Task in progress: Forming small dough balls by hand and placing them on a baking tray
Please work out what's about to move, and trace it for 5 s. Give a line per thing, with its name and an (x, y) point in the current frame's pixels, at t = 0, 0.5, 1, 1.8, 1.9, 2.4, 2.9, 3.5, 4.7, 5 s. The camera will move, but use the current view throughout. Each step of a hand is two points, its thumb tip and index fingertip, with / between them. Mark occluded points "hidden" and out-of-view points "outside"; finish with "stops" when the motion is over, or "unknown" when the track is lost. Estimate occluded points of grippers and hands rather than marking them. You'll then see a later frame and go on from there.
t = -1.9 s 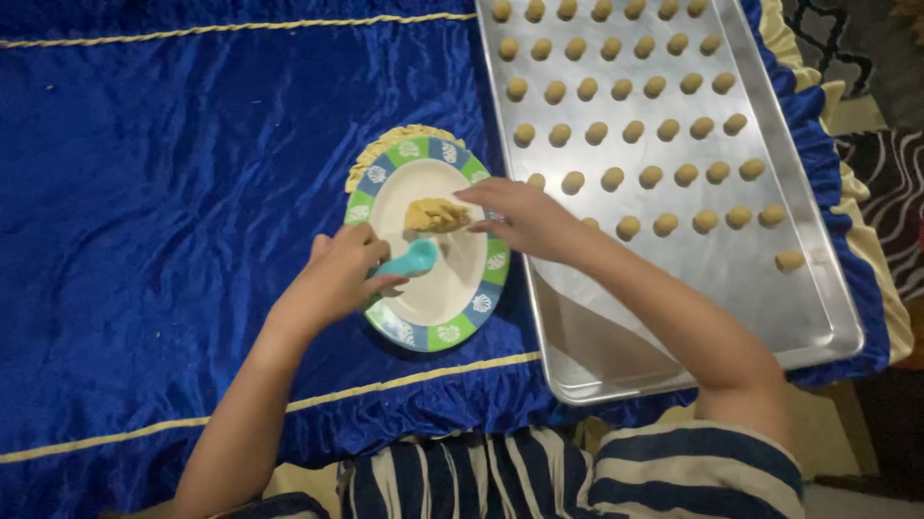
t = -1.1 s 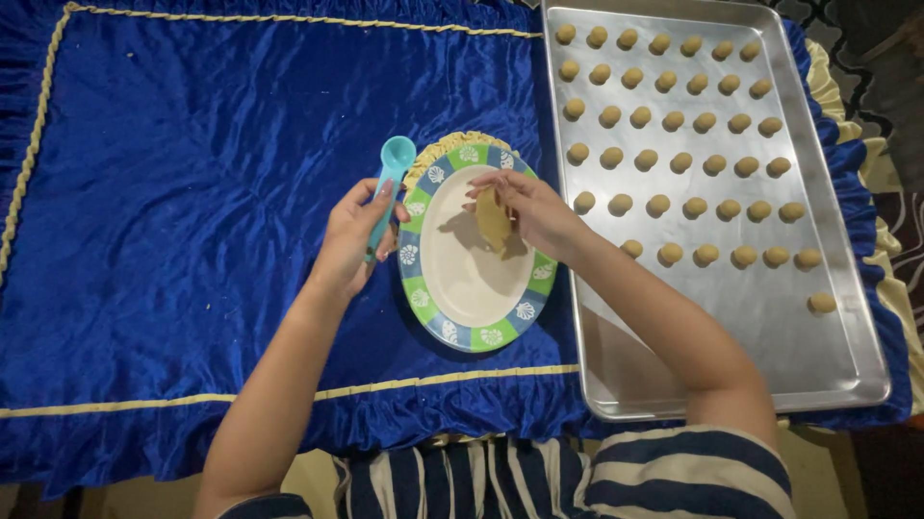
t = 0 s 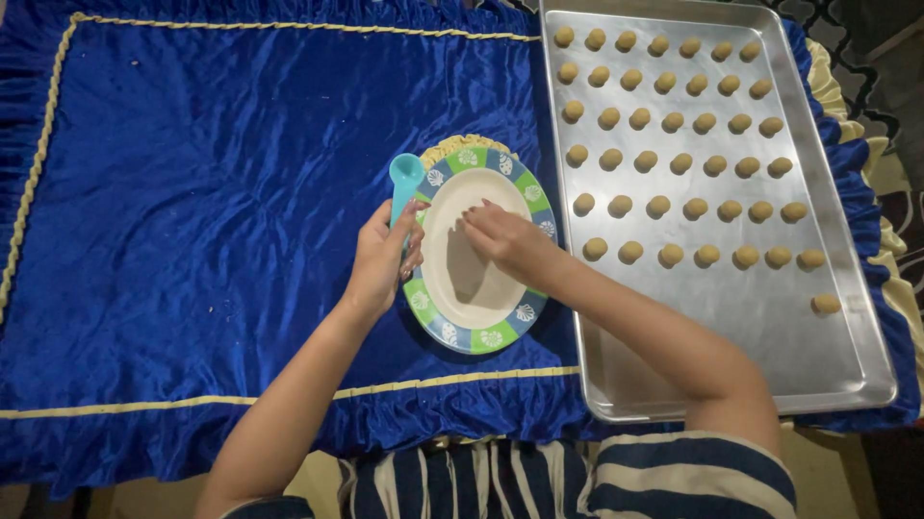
turquoise measuring spoon: (401, 202) (405, 203) (408, 207) (416, 211) (418, 211) (423, 212) (422, 217) (424, 217) stops
yellow dough lump: (476, 228) (487, 232) (497, 231) stops
small yellow dough ball: hidden hidden (522, 195) (545, 182) (544, 185) (532, 204) (534, 191) (538, 175) (529, 187) (525, 192)
left hand: (412, 204)/(423, 206) (416, 206)/(427, 210) (417, 205)/(429, 212) (423, 213)/(436, 221) (424, 214)/(437, 222) (428, 218)/(440, 224) (427, 219)/(439, 226) (427, 221)/(440, 228) (431, 222)/(441, 227) (435, 226)/(445, 232)
right hand: (470, 230)/(462, 222) (484, 227)/(467, 219) (511, 197)/(499, 183) (523, 187)/(523, 160) (523, 195)/(520, 166) (527, 180)/(515, 190) (545, 170)/(512, 154) (534, 191)/(514, 147) (540, 175)/(509, 166) (526, 194)/(507, 174)

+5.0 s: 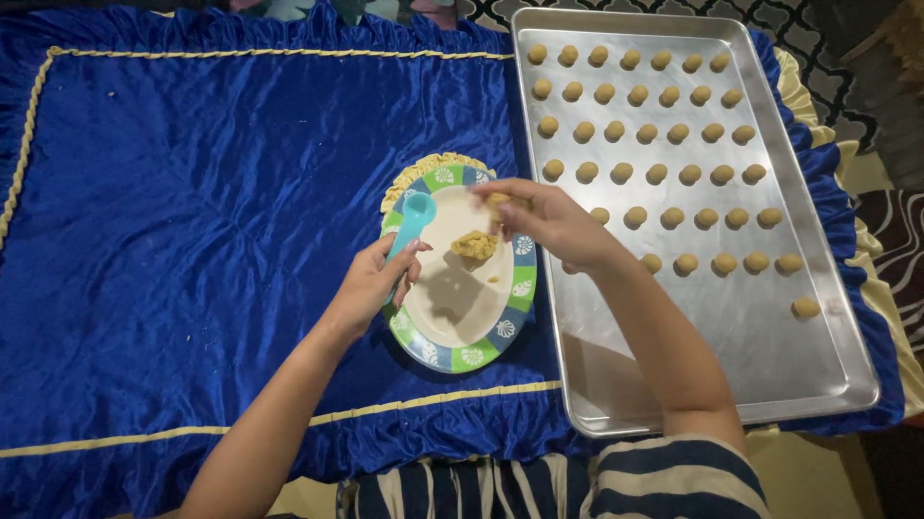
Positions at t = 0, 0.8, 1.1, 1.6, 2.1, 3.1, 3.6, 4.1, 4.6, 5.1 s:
turquoise measuring spoon: (407, 235) (404, 236) (409, 237) (401, 239) (401, 242) (435, 255) (428, 257) (437, 271) (438, 268) (430, 264)
small yellow dough ball: (498, 206) (510, 207) (511, 202) (511, 195) (504, 196) (483, 209) (455, 231) (468, 238) (466, 248) (460, 238)
left hand: (412, 242)/(423, 248) (413, 243)/(423, 247) (414, 249)/(424, 251) (415, 247)/(422, 255) (417, 247)/(416, 261) (437, 269)/(443, 266) (435, 266)/(443, 267) (445, 278)/(455, 288) (448, 273)/(454, 286) (439, 273)/(443, 284)
right hand: (498, 208)/(479, 189) (479, 231)/(481, 204) (501, 204)/(488, 202) (493, 218)/(489, 175) (515, 185)/(486, 152) (484, 226)/(472, 189) (460, 242)/(439, 208) (453, 246)/(442, 238) (461, 232)/(454, 230) (453, 260)/(442, 227)

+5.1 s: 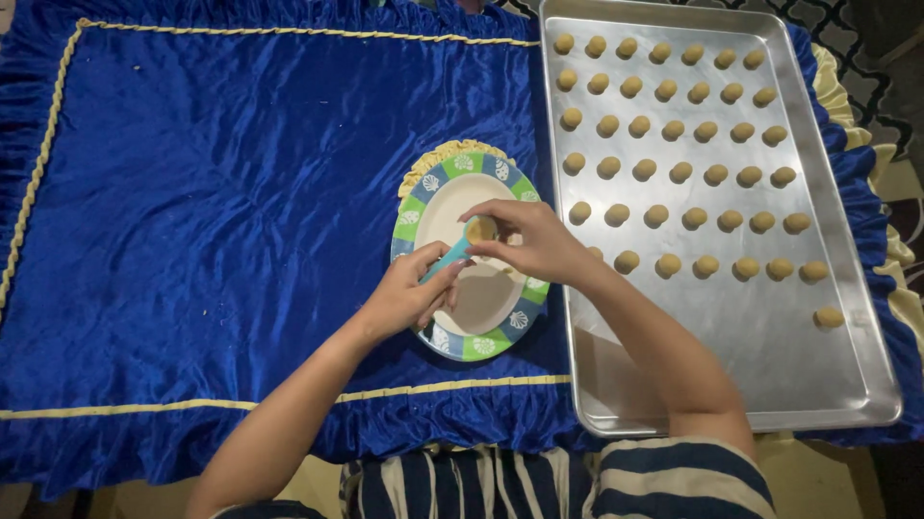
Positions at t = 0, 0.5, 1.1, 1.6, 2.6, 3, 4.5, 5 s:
turquoise measuring spoon: (455, 254) (459, 257) (450, 252) (454, 281) (413, 281) stops
small yellow dough ball: (481, 229) (483, 232) (499, 221) (512, 212) hidden hidden hidden hidden
left hand: (458, 263)/(462, 275) (456, 268)/(464, 279) (450, 260)/(461, 266) (437, 293)/(423, 286) (491, 150)/(506, 122) (460, 172)/(504, 153) (478, 164)/(527, 147) (500, 191)/(520, 128)
right hand: (473, 251)/(464, 217) (479, 251)/(462, 205) (469, 232)/(465, 230) (504, 209)/(494, 205) (486, 246)/(462, 184) (476, 244)/(474, 118) (450, 270)/(434, 170) (437, 360)/(368, 249)

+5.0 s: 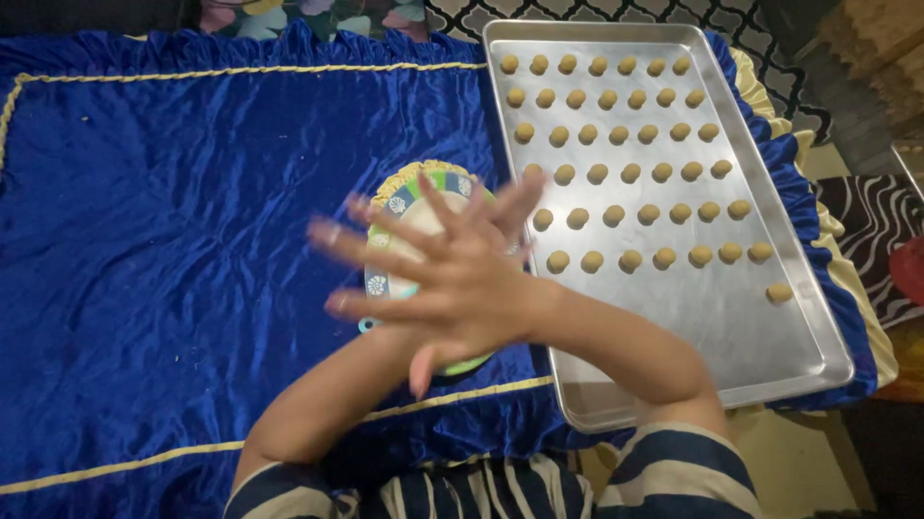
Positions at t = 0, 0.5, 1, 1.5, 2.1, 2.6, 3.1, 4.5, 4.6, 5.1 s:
left hand: (466, 209)/(479, 146) (477, 219)/(496, 206) (443, 253)/(479, 148) (456, 194)/(502, 155) (498, 191)/(477, 159) (472, 196)/(493, 166) (455, 188)/(518, 154) (515, 227)/(523, 192) (514, 221)/(522, 188) (509, 216)/(514, 193)
right hand: (421, 382)/(341, 279) (431, 267)/(404, 180) (419, 334)/(388, 204) (425, 297)/(384, 194) (427, 293)/(385, 189) (427, 293)/(393, 188) (423, 327)/(360, 251) (489, 234)/(498, 194) (493, 228)/(504, 192) (492, 233)/(516, 192)

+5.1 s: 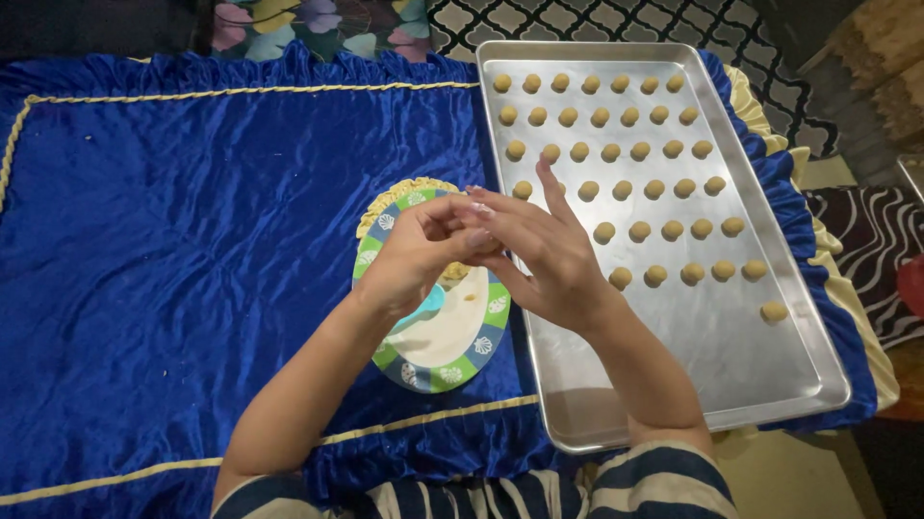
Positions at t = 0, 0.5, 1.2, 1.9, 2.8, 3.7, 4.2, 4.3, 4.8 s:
small yellow dough ball: (480, 239) (480, 239) (484, 249) (484, 240) (485, 246) (782, 208) (754, 303) (751, 302) (743, 305)
left hand: (485, 233)/(492, 209) (463, 219)/(497, 205) (475, 240)/(494, 207) (479, 239)/(498, 201) (473, 230)/(499, 208) (535, 271)/(551, 241) (534, 261)/(541, 238) (535, 257)/(542, 237) (526, 244)/(537, 233)
right hand: (469, 250)/(486, 210) (467, 249)/(484, 207) (466, 247)/(470, 218) (467, 248)/(468, 224) (462, 258)/(467, 222) (768, 226)/(777, 190) (745, 307)/(762, 295) (742, 306)/(757, 295) (807, 303)/(795, 288)

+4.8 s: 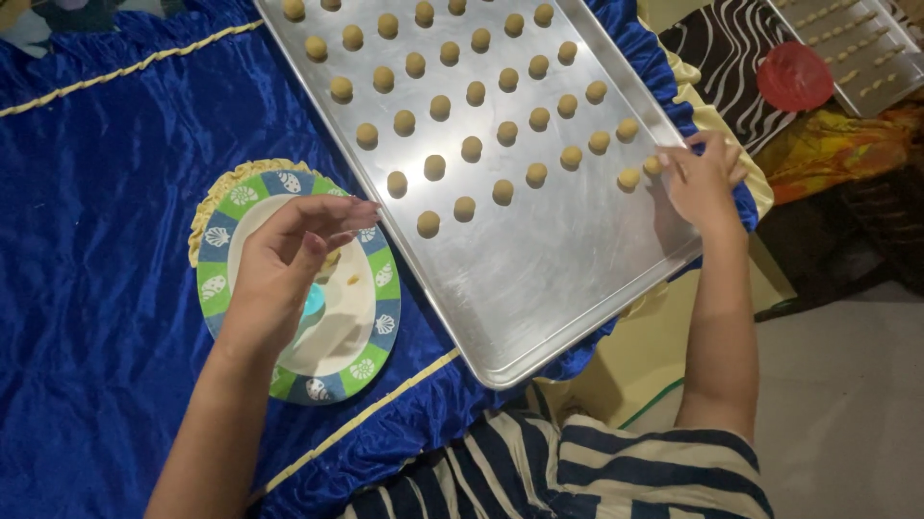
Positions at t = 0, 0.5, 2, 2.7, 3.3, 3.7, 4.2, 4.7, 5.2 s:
turquoise measuring spoon: (305, 313) (305, 313) (307, 339) (250, 289) (225, 275) (231, 275) (226, 250) (232, 242) (243, 251)
yellow dough lump: (328, 262) (328, 262) hidden (310, 239) (302, 271) (291, 274) (282, 274) (272, 286) (286, 295)
small yellow dough piece: hidden hidden hidden hidden hidden hidden hidden (259, 274) (283, 219)
left hand: (323, 242)/(355, 209) (281, 221)/(331, 200) (254, 371)/(241, 370) (190, 322)/(207, 314) (200, 313)/(215, 300) (206, 314)/(221, 297) (279, 303)/(217, 272) (283, 290)/(215, 264) (284, 306)/(231, 273)
right hand: (669, 161)/(657, 149) (637, 174)/(627, 167) (279, 290)/(250, 277) (293, 259)/(276, 241) (288, 290)/(267, 278) (276, 280)/(255, 273) (263, 267)/(245, 255) (255, 281)/(230, 272) (268, 229)/(255, 215)

